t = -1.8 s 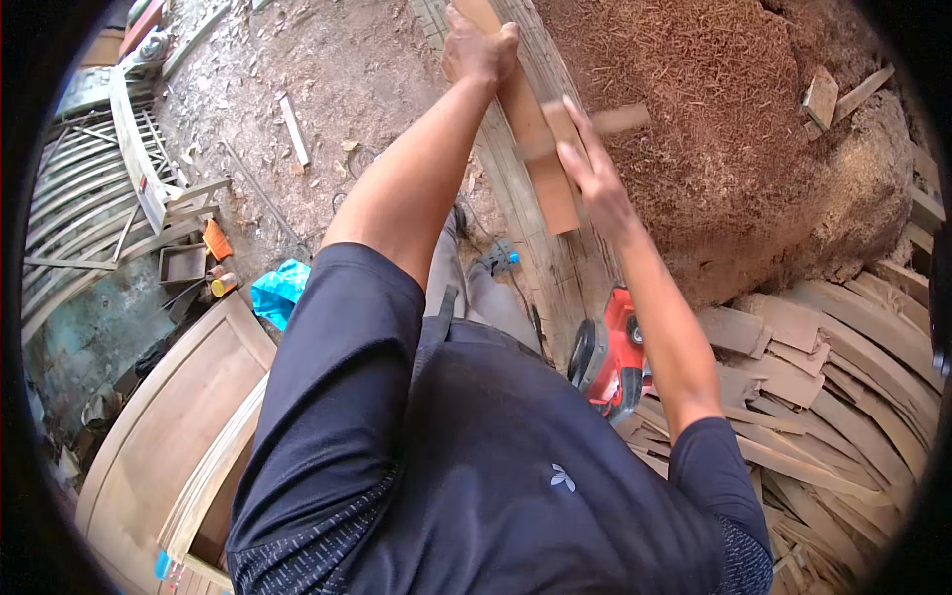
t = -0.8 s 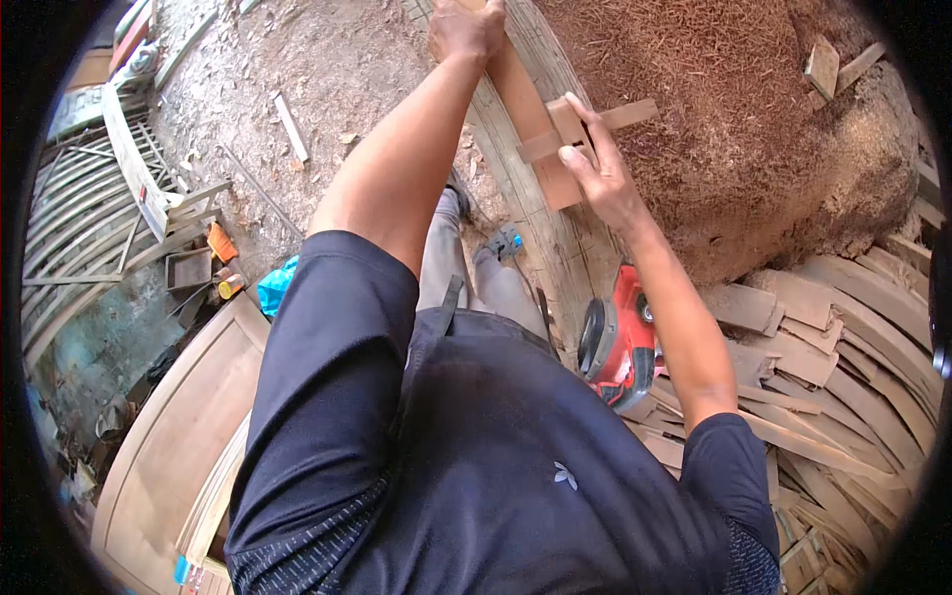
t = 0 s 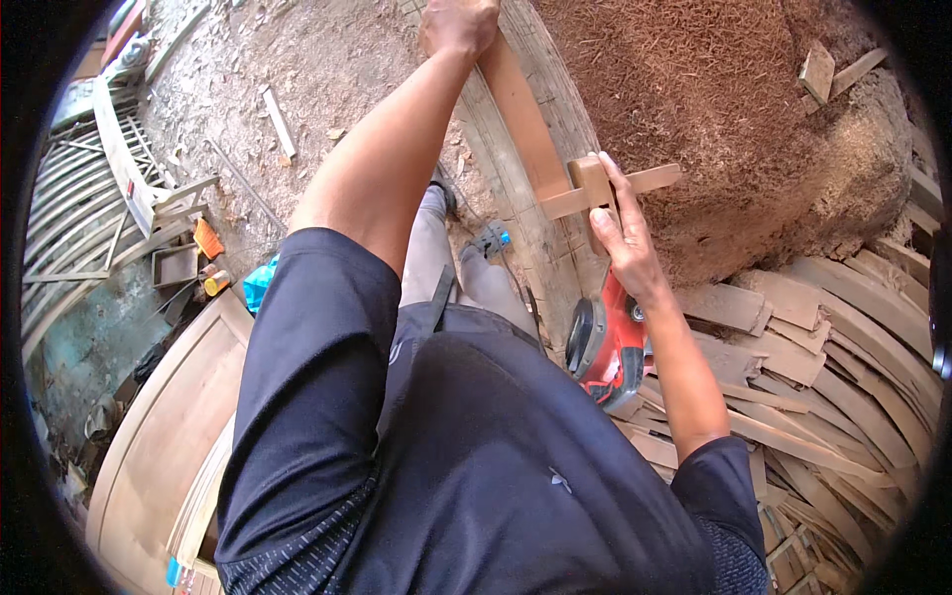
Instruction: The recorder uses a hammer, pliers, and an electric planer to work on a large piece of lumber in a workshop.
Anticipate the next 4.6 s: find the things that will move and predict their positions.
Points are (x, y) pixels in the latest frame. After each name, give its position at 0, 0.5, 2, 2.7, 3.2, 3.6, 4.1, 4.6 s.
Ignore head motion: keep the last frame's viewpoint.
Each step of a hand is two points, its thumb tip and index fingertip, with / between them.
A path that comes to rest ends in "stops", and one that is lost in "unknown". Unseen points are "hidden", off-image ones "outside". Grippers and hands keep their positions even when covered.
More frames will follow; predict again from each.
wooden marking gauge: (593, 186) (550, 106) (554, 107) (502, 13) (522, 45) (506, 19) outside outside
long reddish wooden plank: (513, 89) (500, 77) (484, 44) (458, 4) outside outside outside outside
left hand: outside (487, 2)/outside outside (430, 35)/(428, 24) (570, 161)/(489, 105) (568, 169)/(490, 108) (573, 175)/(495, 113) (530, 61)/(447, 27)
right hand: (597, 214)/(602, 158) (545, 126)/(548, 77) (544, 117)/(548, 69) (497, 28)/outside (506, 44)/(513, 12) (485, 8)/outside outside outside

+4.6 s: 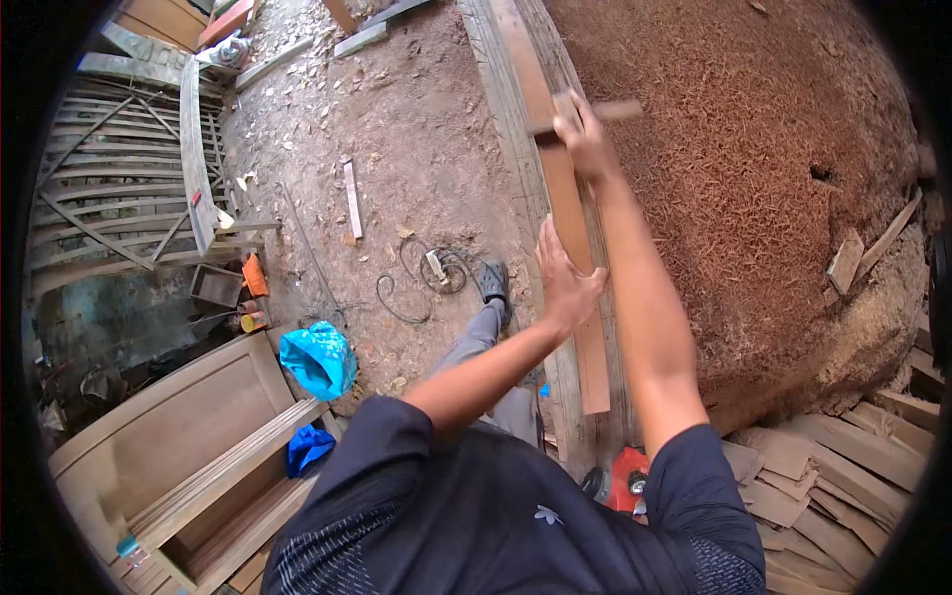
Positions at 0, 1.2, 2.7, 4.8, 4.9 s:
wooden marking gauge: (571, 118) (547, 51) outside outside outside
long reddish wooden plank: (558, 167) (538, 106) (526, 57) outside outside
left hand: (605, 268)/(543, 216) (578, 169)/(517, 123) (562, 105)/(499, 75) (512, 5)/outside (516, 4)/outside
right hand: (558, 124)/(568, 97) (536, 54)/(546, 37) outside outside outside

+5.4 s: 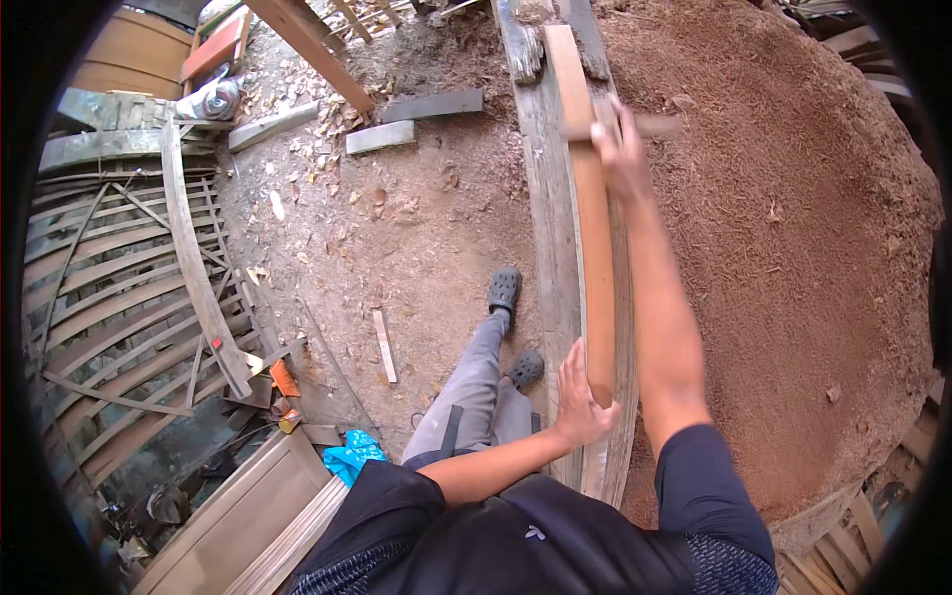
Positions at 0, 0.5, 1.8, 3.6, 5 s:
wooden marking gauge: (608, 126) (578, 61) (566, 35) (662, 456) (355, 452)
long reddish wooden plank: (599, 335) (590, 321) (585, 274) (533, 329) (602, 480)
left hand: (609, 399)/(574, 342) (604, 402)/(569, 346) (605, 284)/(556, 226) (538, 260)/(520, 240) (575, 390)/(632, 407)
right hand: (592, 141)/(604, 111) (565, 67)/(578, 49) (558, 35)/(571, 24) (653, 464)/(679, 445) (362, 462)/(358, 459)

